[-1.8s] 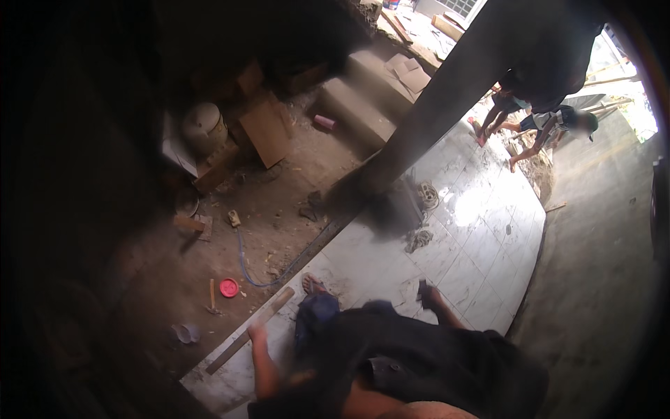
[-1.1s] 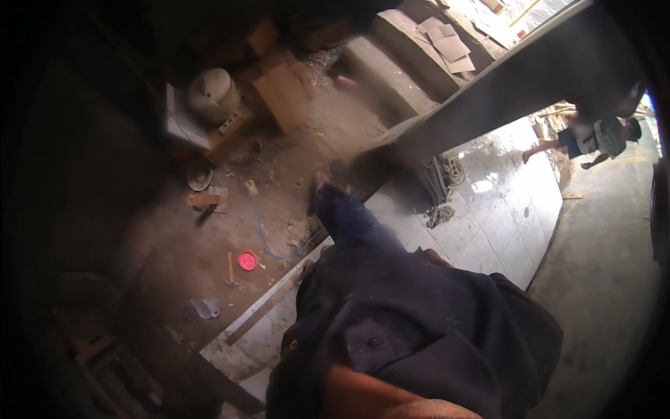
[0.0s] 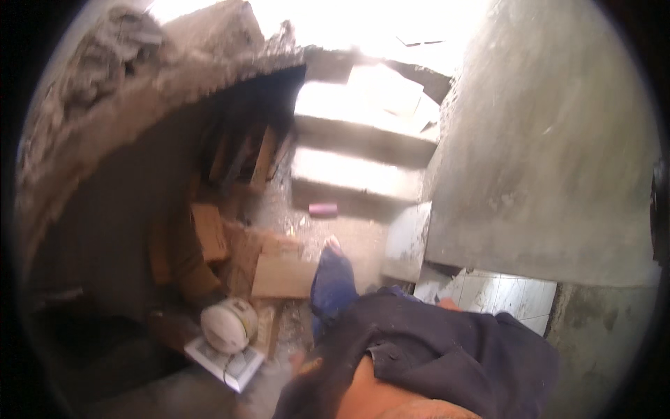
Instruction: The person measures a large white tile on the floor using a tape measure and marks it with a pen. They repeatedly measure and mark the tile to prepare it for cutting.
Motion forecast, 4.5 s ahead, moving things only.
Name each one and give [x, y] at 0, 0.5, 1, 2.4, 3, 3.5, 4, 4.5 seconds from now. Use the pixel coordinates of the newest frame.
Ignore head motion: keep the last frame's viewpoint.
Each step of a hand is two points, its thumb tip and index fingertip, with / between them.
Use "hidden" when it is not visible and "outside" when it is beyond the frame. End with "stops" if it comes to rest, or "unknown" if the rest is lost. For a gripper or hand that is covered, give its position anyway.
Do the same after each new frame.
long narrow tile strip: hidden hidden hidden [338, 0] [361, 10] [397, 53] [429, 152] [384, 302]
small shiny metal piece: [419, 283] [436, 261] [391, 164] [342, 12] [374, 12] [402, 49] [447, 154] hidden
left hand: [298, 328]/[298, 328] [286, 177]/[281, 174] [335, 70]/[322, 65] [317, 44]/[305, 40] [317, 40]/[306, 37] [311, 34]/[299, 30] [320, 35]/[307, 28] [222, 267]/[222, 264]
right hand: [435, 305]/[439, 307] [433, 259]/[436, 255] [395, 170]/[391, 155] [338, 13]/[350, 12] [367, 9]/[372, 18] [393, 45]/[395, 60] [439, 145]/[445, 164] [389, 315]/[376, 322]

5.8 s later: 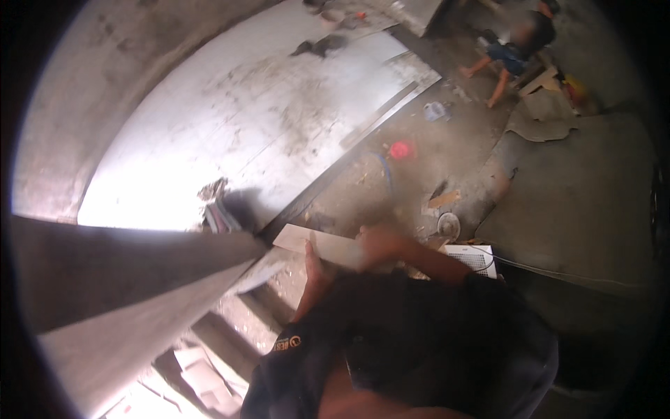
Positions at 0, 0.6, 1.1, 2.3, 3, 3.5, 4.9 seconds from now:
long narrow tile strip: [327, 247] [301, 164] [243, 125] [306, 43] [370, 38] stops
small shiny metal piece: hidden [415, 187] [429, 184] hidden hidden hidden [394, 36]
left hand: [310, 244]/[327, 236] [278, 141]/[291, 138] [235, 111]/[243, 116] [311, 20]/[310, 32] [372, 19]/[367, 27] [380, 13]/[375, 23] [376, 22]/[374, 26]
right hand: [363, 274]/[367, 249] [411, 182]/[414, 180] [420, 172]/[419, 175] [411, 111]/[414, 115] [423, 68]/[426, 70] [432, 35]/[432, 37] [390, 35]/[390, 37]

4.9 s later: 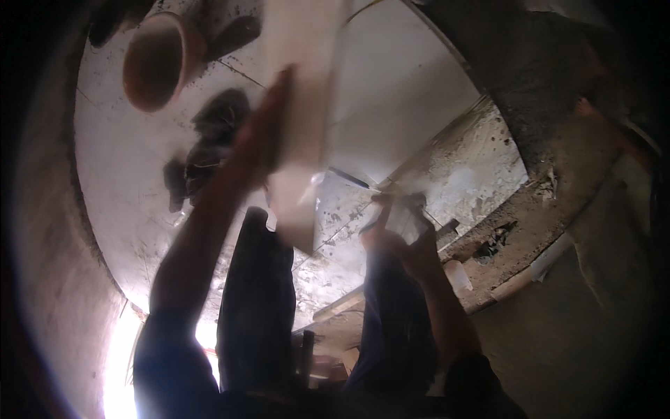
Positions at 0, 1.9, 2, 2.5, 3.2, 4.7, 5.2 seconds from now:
long narrow tile strip: [301, 115] [399, 131] stops
small shiny metal piece: [403, 215] [434, 162] [436, 162] outside outside outside [406, 68]
left hand: [294, 103]/[296, 77] [334, 38]/[328, 25] [335, 39]/[330, 27] [323, 43]/[323, 37] [273, 75]/[273, 74] [268, 100]/[268, 103] [265, 102]/[266, 104]
right hand: [378, 233]/[386, 196] [427, 164]/[434, 157] [430, 163]/[437, 156] [428, 1]/outside outside outside [399, 149]/[412, 126]

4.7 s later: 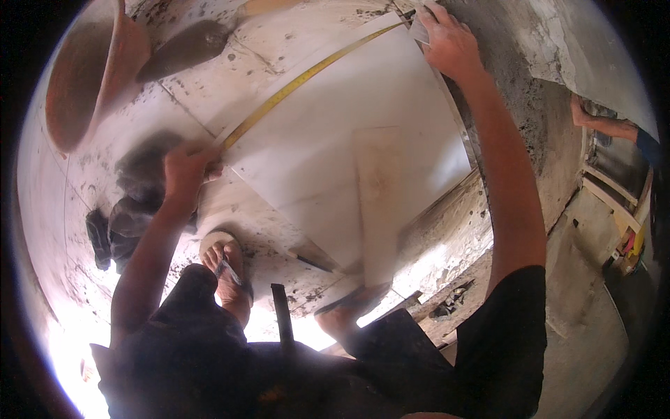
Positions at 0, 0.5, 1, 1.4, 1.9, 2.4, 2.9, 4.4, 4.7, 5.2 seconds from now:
tape measure with yellow blade: [417, 19] [430, 27] [431, 27] [427, 23] [429, 30] [430, 31] [410, 23] [388, 25] [391, 26] [374, 28]
long narrow tile strip: [378, 204] [378, 204] [378, 197] [396, 159] [402, 119] [410, 118] stops
small shiny metal piece: [421, 31] [404, 132] [381, 223] [416, 181] [429, 141] [437, 59] [416, 31] [406, 64] hidden hidden
left hand: [216, 149]/[215, 152] [212, 151]/[212, 153] [215, 143]/[214, 146] [214, 145]/[213, 142] [210, 149]/[210, 149] [207, 149]/[208, 151] [209, 150]/[210, 153] [209, 154]/[204, 143] [209, 156]/[208, 141] [238, 123]/[282, 91]
right hand: [429, 33]/[426, 11] [374, 228]/[395, 203] [363, 234]/[402, 208] [401, 197]/[432, 161] [417, 160]/[439, 124] [425, 63]/[433, 44] [407, 26]/[415, 15] [394, 32]/[397, 20] [397, 18]/[389, 7] [389, 9]/[386, 9]

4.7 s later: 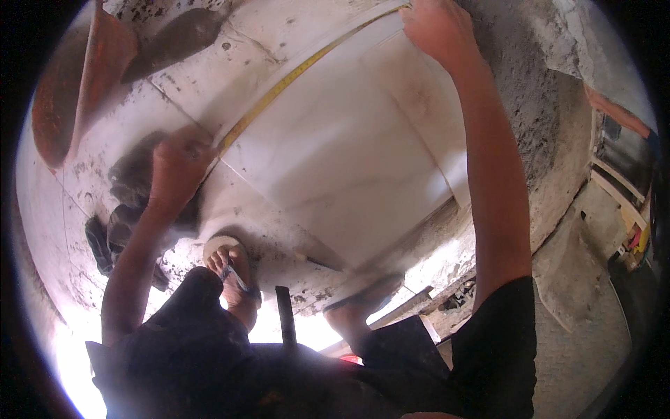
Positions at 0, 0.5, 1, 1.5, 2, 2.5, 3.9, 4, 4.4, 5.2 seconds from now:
tape measure with yellow blade: [406, 8] [386, 10] [394, 4] outside outside [398, 3] outside stops
small shiny metal piece: hidden hidden hidden hidden [440, 50] [432, 50] [433, 44] [433, 39] [431, 38] [431, 44]
left hand: [207, 155]/[205, 140] [236, 119]/[284, 82] [248, 120]/[296, 82] [376, 70]/[376, 20] [386, 68]/[380, 17] [382, 70]/[376, 18] [367, 68]/[368, 30] [368, 68]/[369, 29] [376, 66]/[372, 18] [376, 64]/[375, 20]
right hand: outside outside outside [392, 3]/outside outside [398, 11]/outside stops

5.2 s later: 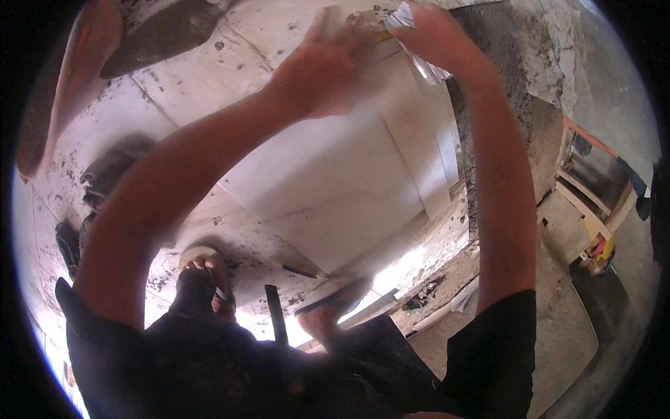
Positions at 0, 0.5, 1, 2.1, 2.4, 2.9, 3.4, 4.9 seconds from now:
tape measure with yellow blade: [399, 19] [398, 22] [397, 25] [398, 26] [397, 25] [407, 35] [396, 28] [404, 27]
small shiny metal piece: [428, 69] [430, 74] [426, 80] [424, 78] [424, 77] [421, 85] [419, 78] [426, 78]
left hand: [370, 82]/[378, 37] [362, 92]/[374, 52] [355, 95]/[378, 55] [351, 95]/[378, 62] [346, 98]/[372, 69] [337, 116]/[369, 77] [331, 116]/[363, 79] [336, 118]/[370, 77]
right hand: [404, 28]/[404, 18] [410, 28]/[410, 28] [400, 33]/[409, 14] [407, 32]/[415, 33] [407, 38]/[414, 38] [401, 39]/[413, 31] [404, 42]/[411, 40] [397, 33]/[416, 19]

